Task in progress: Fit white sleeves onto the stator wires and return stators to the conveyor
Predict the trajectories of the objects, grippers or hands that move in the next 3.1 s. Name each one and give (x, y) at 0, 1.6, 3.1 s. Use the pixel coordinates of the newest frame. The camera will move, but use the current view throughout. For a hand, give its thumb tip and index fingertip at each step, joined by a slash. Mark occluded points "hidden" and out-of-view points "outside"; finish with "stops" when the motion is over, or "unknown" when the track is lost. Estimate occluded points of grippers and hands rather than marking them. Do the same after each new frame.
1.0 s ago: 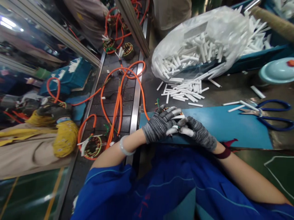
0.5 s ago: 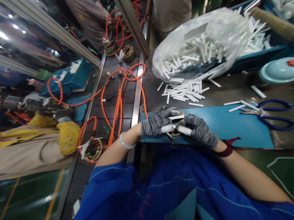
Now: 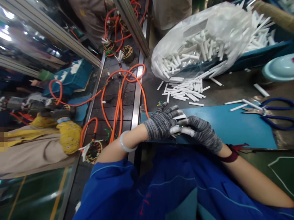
copper-wound stator with orange cable: (176, 124) (176, 115) (177, 116)
white sleeve: (252, 105) (249, 104) (195, 124)
left hand: (178, 130)/(183, 121) (183, 129)/(181, 120) (185, 129)/(189, 117)
right hand: (182, 128)/(180, 123) (245, 103)/(251, 102) (201, 127)/(196, 124)

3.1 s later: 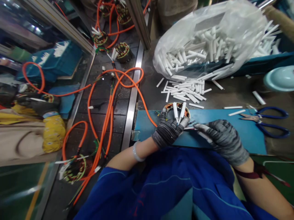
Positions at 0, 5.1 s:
copper-wound stator with orange cable: (123, 52) (135, 100)
left hand: (183, 130)/(188, 119) (137, 109)/(130, 99)

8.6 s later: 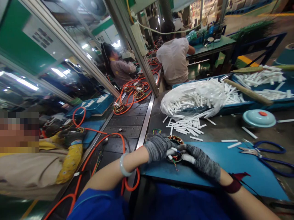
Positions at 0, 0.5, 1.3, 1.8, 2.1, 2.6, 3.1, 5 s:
copper-wound stator with orange cable: (175, 150) (175, 150) (174, 153) (176, 157) (175, 157) (176, 157) (176, 157) (178, 159)
left hand: (175, 153)/(171, 149) (173, 149)/(174, 149) (181, 150)/(184, 137) (179, 161)/(180, 150) (174, 155)/(180, 148) (175, 155)/(179, 147) (174, 156)/(182, 148) (181, 160)/(183, 153)
right hand: (180, 155)/(175, 150) (174, 150)/(177, 156) (190, 161)/(183, 154) (187, 158)/(179, 152) (179, 158)/(174, 157) (175, 153)/(181, 161) (179, 153)/(178, 157) (186, 156)/(185, 155)

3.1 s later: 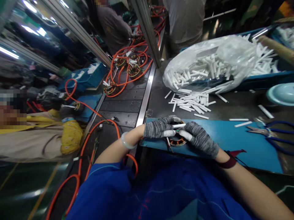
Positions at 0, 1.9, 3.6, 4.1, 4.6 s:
copper-wound stator with orange cable: (177, 134) (178, 135) (170, 125) stops
white sleeve: (243, 124) (243, 124) hidden (198, 135) (176, 134)
left hand: (174, 133)/(184, 126) (181, 136)/(183, 130) (171, 136)/(173, 129) stops
right hand: (180, 131)/(178, 134) (187, 133)/(186, 133) unknown

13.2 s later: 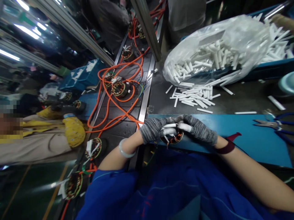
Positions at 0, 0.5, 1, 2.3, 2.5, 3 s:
left hand: (173, 126)/(174, 121) (169, 126)/(170, 130) (171, 128)/(168, 131) (172, 134)/(181, 131) (173, 133)/(180, 132) (176, 131)/(177, 126)
right hand: (177, 125)/(172, 122) (175, 129)/(169, 125) (173, 130)/(170, 127) (177, 135)/(172, 131) (175, 135)/(171, 131) (176, 131)/(177, 130)

